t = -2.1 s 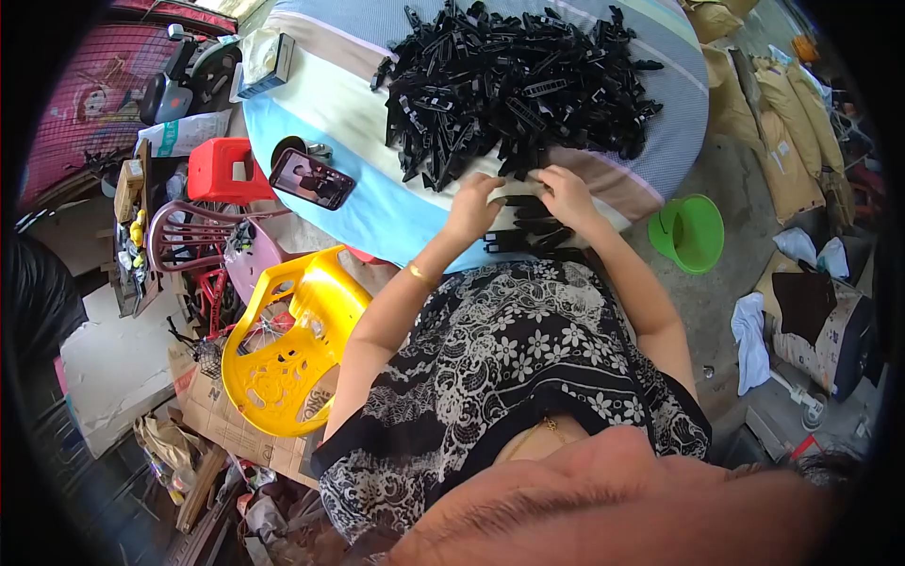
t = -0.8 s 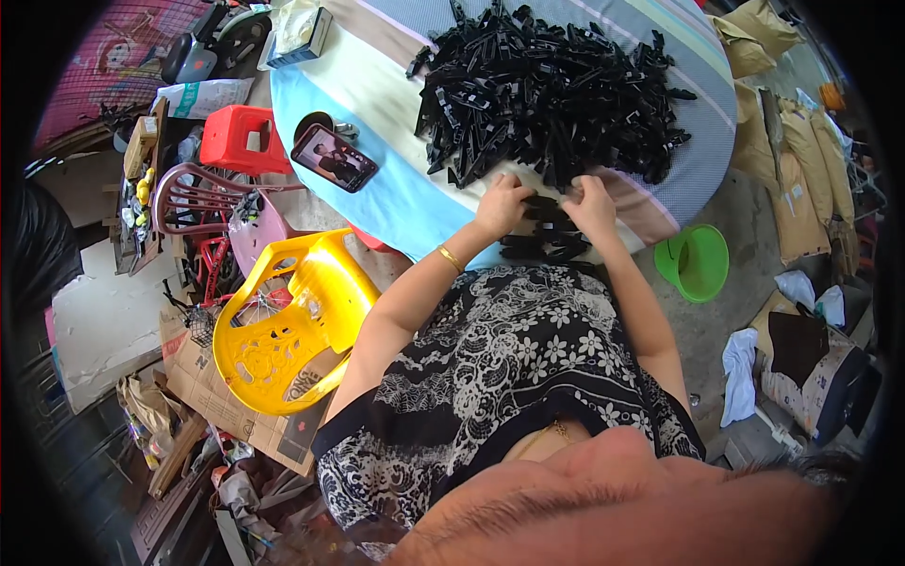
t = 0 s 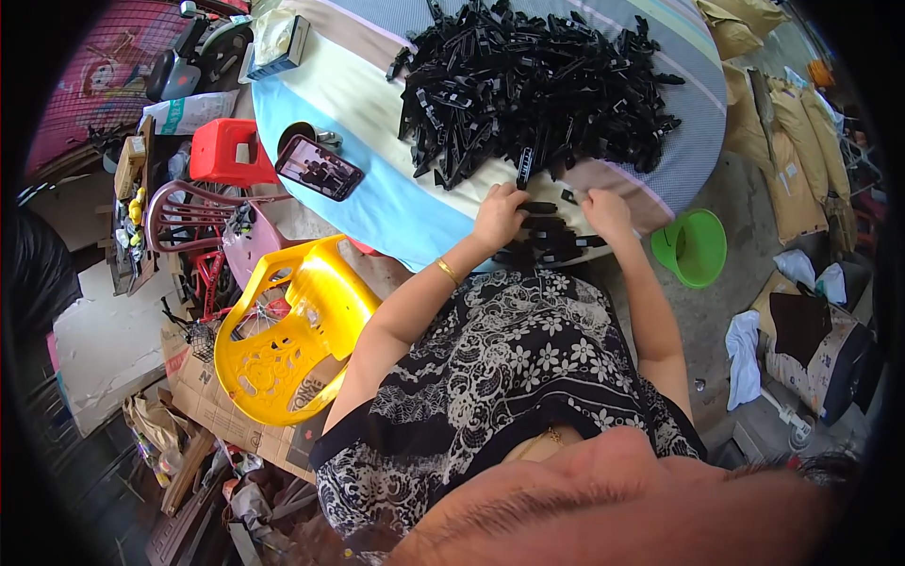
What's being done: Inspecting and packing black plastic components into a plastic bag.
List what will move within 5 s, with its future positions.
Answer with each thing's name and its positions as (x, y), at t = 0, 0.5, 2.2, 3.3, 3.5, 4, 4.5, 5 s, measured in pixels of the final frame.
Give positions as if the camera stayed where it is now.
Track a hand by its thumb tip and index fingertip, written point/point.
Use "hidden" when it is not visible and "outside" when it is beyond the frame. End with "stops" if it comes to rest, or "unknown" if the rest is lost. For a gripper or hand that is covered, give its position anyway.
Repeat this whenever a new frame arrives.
long black plastic piece: hidden hidden (523, 157) (523, 157) (525, 156) (521, 188) (542, 190) (538, 194)
small black plastic clip: hidden hidden (559, 201) hidden hidden (569, 195) (569, 189) (553, 182)
left hand: (520, 213)/(526, 200) (524, 210)/(528, 199) (496, 209)/(500, 189) (514, 189)/(516, 174) (518, 175)/(515, 142) (511, 196)/(523, 185) (534, 210)/(545, 190) (529, 202)/(534, 190)
right hand: (580, 200)/(585, 205) (575, 210)/(570, 196) (570, 207)/(563, 194) (547, 202)/(533, 188) (543, 197)/(535, 176) (576, 198)/(571, 184) (567, 205)/(563, 190) (563, 205)/(555, 191)

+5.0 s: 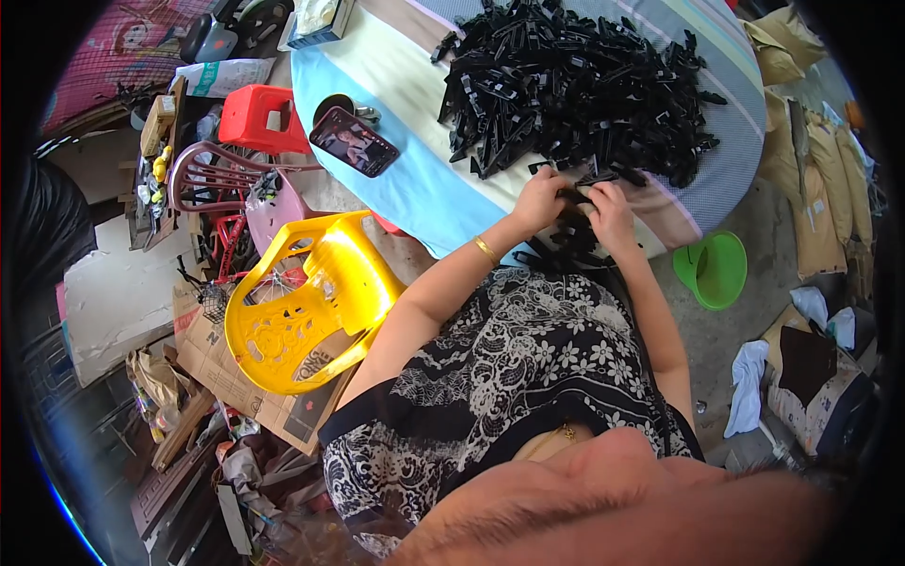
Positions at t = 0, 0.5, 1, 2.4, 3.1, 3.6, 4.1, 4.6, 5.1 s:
long black plastic piece: hidden (590, 186) (590, 186) (563, 203) (560, 206) (557, 211) hidden hidden hidden
long black plastic piece: hidden hidden hidden hidden hidden (494, 157) (553, 202) stops
left hand: (561, 200)/(567, 189) (555, 206)/(559, 197) (553, 206)/(558, 198) (546, 211)/(553, 196) (550, 211)/(551, 203) (495, 177)/(487, 144) (529, 208)/(541, 193) (533, 203)/(540, 190) (540, 207)/(543, 198)
right hand: (594, 208)/(588, 193) (599, 213)/(592, 201) (588, 211)/(581, 200) (569, 183)/(564, 170) (575, 212)/(575, 210) (563, 180)/(555, 164) (575, 198)/(571, 187) (576, 204)/(577, 198) (567, 207)/(569, 205)

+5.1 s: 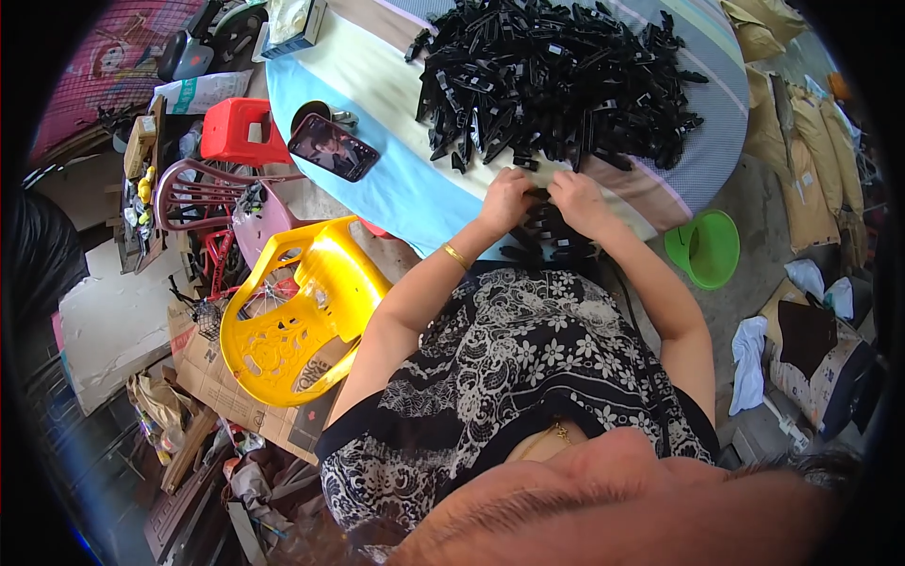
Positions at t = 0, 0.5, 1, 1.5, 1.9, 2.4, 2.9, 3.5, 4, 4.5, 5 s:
long black plastic piece: hidden (477, 131) (501, 171) (544, 197) (552, 199) (545, 197) (550, 203) (550, 203) (550, 203) (550, 203) hidden
small black plastic clip: (526, 163) (523, 159) (559, 186) (558, 194) (567, 196) hidden hidden hidden hidden hidden hidden
long black plastic piece: hidden hidden (520, 173) (520, 173) (520, 173) (520, 173) (516, 173) (514, 170) (525, 180) (539, 184) (537, 186)
left hand: (526, 200)/(529, 191) (496, 165)/(492, 152) (500, 191)/(499, 174) (524, 198)/(529, 185) (530, 198)/(541, 190) (528, 199)/(535, 191) (500, 181)/(508, 169) (516, 203)/(522, 182) (502, 183)/(517, 172) (522, 189)/(525, 177) (523, 189)/(532, 178)
right hand: (553, 198)/(556, 196) (529, 174)/(525, 163) (562, 197)/(562, 178) (570, 214)/(562, 203) (580, 206)/(572, 193) (560, 203)/(558, 200) (533, 165)/(523, 155) (568, 188)/(565, 174) (576, 198)/(570, 183) (574, 190)/(565, 185) (556, 192)/(553, 191)

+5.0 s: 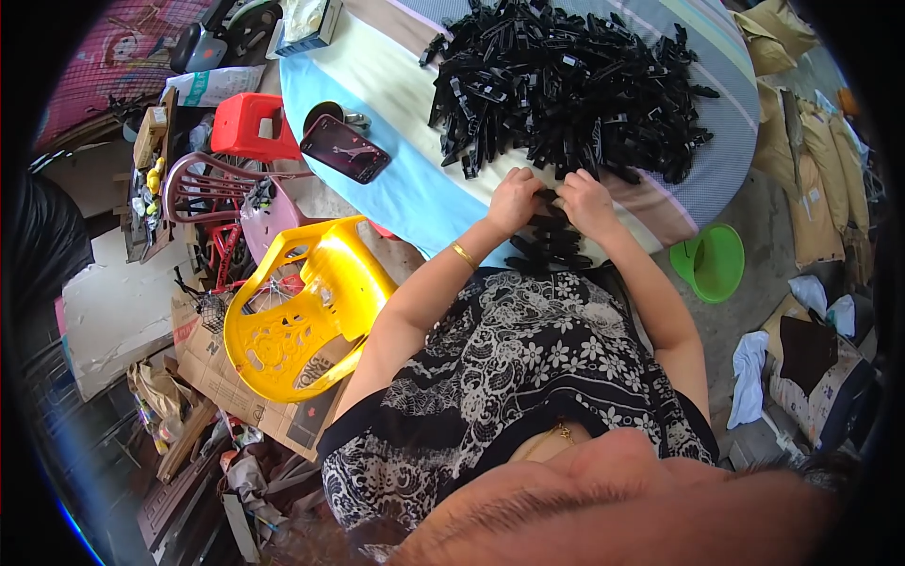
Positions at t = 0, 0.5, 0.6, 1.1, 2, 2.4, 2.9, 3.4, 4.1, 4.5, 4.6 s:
long black plastic piece: hidden hidden hidden (502, 167) (532, 185) (543, 188) (556, 197) stops
left hand: (531, 197)/(540, 187) (500, 148)/(482, 136) (500, 151)/(484, 142) (505, 181)/(501, 169) (542, 191)/(526, 166) (530, 204)/(538, 176) (534, 202)/(537, 191) (532, 203)/(537, 198) (535, 206)/(539, 190) (529, 189)/(531, 163) (523, 191)/(523, 163)
right hand: (564, 201)/(561, 200) (562, 179)/(559, 158) (560, 185)/(556, 167) (580, 205)/(575, 197) (571, 205)/(568, 188) (580, 204)/(574, 189) (583, 203)/(577, 196) (570, 205)/(567, 192) (572, 199)/(570, 191) (577, 178)/(577, 165) (578, 185)/(576, 168)

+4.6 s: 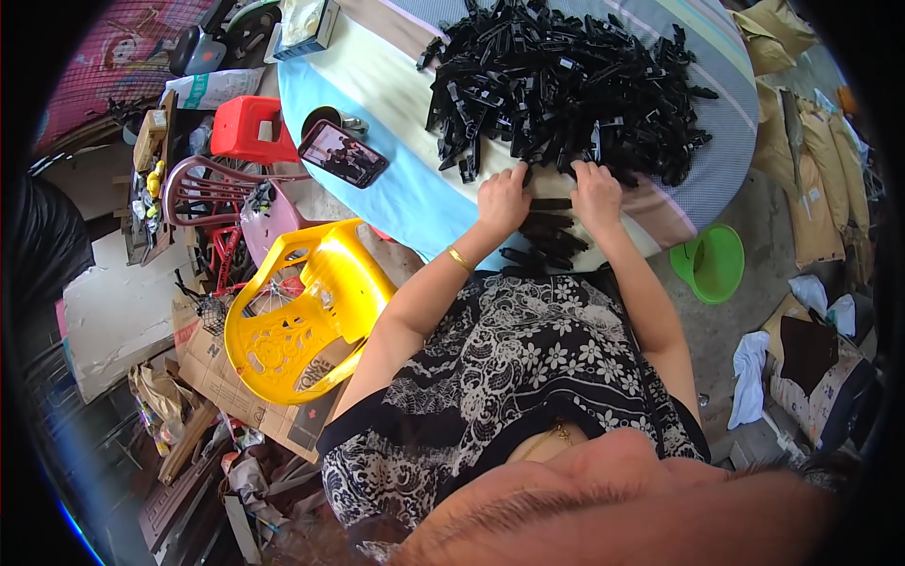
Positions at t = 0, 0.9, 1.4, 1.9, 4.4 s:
long black plastic piece: (527, 174) (555, 192) (550, 193) (549, 210) hidden
left hand: (521, 194)/(521, 166) (531, 193)/(538, 180) (534, 198)/(540, 189) (482, 163)/(468, 156) (574, 200)/(576, 187)
right hand: (576, 188)/(574, 171) (577, 204)/(573, 189) (565, 202)/(560, 194) (547, 177)/(537, 159) (628, 159)/(627, 138)

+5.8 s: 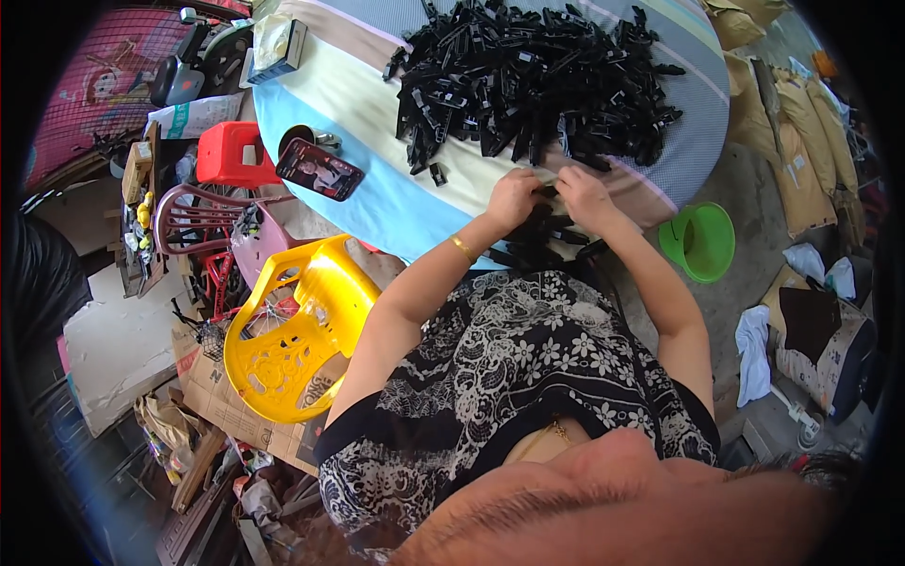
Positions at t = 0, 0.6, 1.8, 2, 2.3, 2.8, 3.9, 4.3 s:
left hand: (539, 198)/(538, 190) (568, 182)/(566, 161) (533, 194)/(536, 183) (533, 193)/(535, 180) (532, 193)/(535, 180) (531, 192)/(533, 183) (527, 193)/(533, 184) (531, 200)/(535, 186)
right hand: (568, 196)/(564, 190) (576, 187)/(576, 177) (610, 187)/(613, 177) (614, 195)/(604, 186) (592, 193)/(586, 182) (580, 193)/(573, 184) (566, 194)/(558, 185) (572, 185)/(570, 174)

